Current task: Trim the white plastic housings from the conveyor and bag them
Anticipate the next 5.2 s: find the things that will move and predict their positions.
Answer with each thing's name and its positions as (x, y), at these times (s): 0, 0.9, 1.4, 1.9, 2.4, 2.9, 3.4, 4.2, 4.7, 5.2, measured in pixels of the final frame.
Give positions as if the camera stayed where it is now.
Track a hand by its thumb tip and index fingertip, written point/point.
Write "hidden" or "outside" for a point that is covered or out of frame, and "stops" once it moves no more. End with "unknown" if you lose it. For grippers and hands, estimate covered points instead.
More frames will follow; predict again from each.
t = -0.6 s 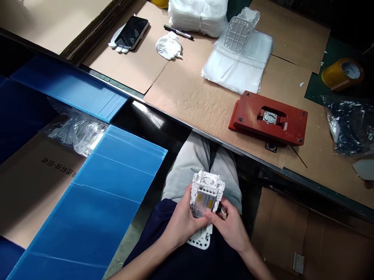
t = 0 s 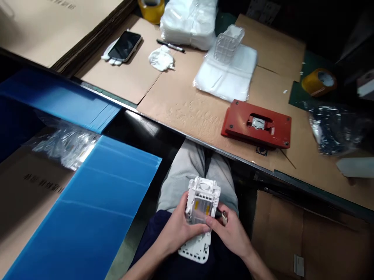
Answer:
white plastic housing with yellow-marked label: (200, 218) (232, 158) (229, 182) (221, 177) (217, 185) (211, 186) (209, 188) (206, 176) stops
cream-handled trimming knife: (223, 216) (273, 161) (265, 161) (263, 172) (252, 184) (254, 182) (254, 179) (238, 198) (237, 195) (237, 194)
small black square fan cover: (262, 151) (258, 151) (255, 156) (246, 165) (241, 169) (236, 174) (234, 176) (217, 178) (215, 176) (215, 175)
left hand: (210, 225)/(200, 192) (240, 149)/(235, 138) (238, 184)/(229, 169) (227, 184)/(222, 164) (220, 197)/(221, 181) (217, 194)/(213, 182) (214, 197)/(210, 184) (209, 178)/(205, 176) (207, 179)/(205, 176) (205, 178)/(204, 176)
right hand: (205, 217)/(202, 200) (262, 160)/(257, 153) (255, 161)/(256, 156) (248, 170)/(251, 165) (233, 186)/(233, 179) (236, 177)/(236, 175) (234, 176)/(235, 180) (225, 183)/(223, 191) (223, 179)/(222, 190) (222, 178)/(222, 189)

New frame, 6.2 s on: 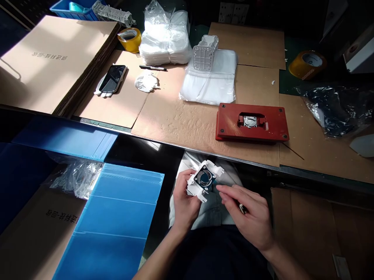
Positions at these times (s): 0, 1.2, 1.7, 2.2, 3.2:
white plastic housing with yellow-marked label: (203, 180) (296, 112) (300, 94) (277, 97) (224, 163)
cream-handled trimming knife: (243, 208) outside hidden hidden (302, 203)
left hand: (205, 186)/(200, 178) (194, 164)/(192, 168) (184, 174)/(175, 178) (184, 169)/(186, 170) (208, 154)/(210, 147)
right hand: (223, 198)/(211, 187) (339, 134)/(360, 99) (350, 94)/(346, 49) (293, 115)/(275, 64) (267, 204)/(272, 158)

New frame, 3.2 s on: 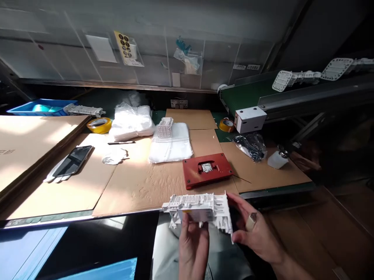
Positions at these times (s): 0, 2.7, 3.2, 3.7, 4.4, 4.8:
white plastic housing with yellow-marked label: (199, 212) hidden (139, 278) outside outside outside
cream-handled trimming knife: (251, 222) hidden (168, 157) (204, 240) (213, 227) (217, 245)
small black square fan cover: hidden hidden (117, 267) (140, 273) (189, 277) hidden
clear plastic bag: hidden (169, 151) (151, 164) (179, 225) (189, 225) (183, 231)
right hand: (232, 233)/(227, 194) (159, 143)/(163, 141) (145, 159)/(152, 151) (187, 240)/(193, 252) (196, 235)/(193, 236) (205, 253)/(194, 256)

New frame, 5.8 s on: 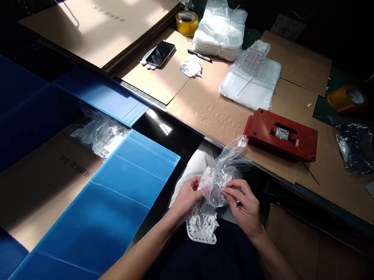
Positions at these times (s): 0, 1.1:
white plastic housing with yellow-marked label: (206, 207) (212, 194)
cream-handled trimming knife: (239, 204) (242, 220)
left hand: (216, 189)/(210, 182) (200, 171)/(207, 175)
right hand: (227, 195)/(223, 193) (226, 215)/(219, 208)

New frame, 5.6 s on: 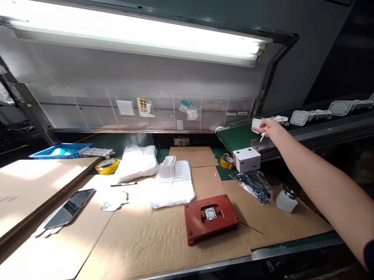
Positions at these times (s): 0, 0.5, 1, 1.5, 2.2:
cream-handled trimming knife: (263, 135) outside outside outside outside
white ribbed plastic housing: (269, 123) (164, 261) outside outside outside
right hand: (258, 117)/(256, 119) outside/(200, 272) outside outside outside

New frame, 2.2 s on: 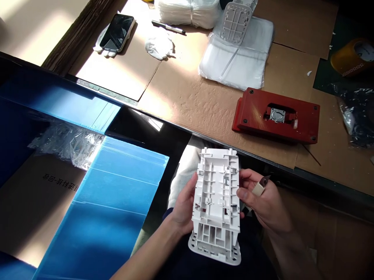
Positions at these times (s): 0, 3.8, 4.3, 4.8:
cream-handled trimming knife: (256, 193) (256, 194) (261, 196) (237, 183)
white ribbed plastic housing: (217, 204) hidden hidden (166, 170)
right hand: (235, 190)/(232, 183) (244, 198)/(232, 198) (234, 201)/(228, 196) (243, 188)/(234, 181)

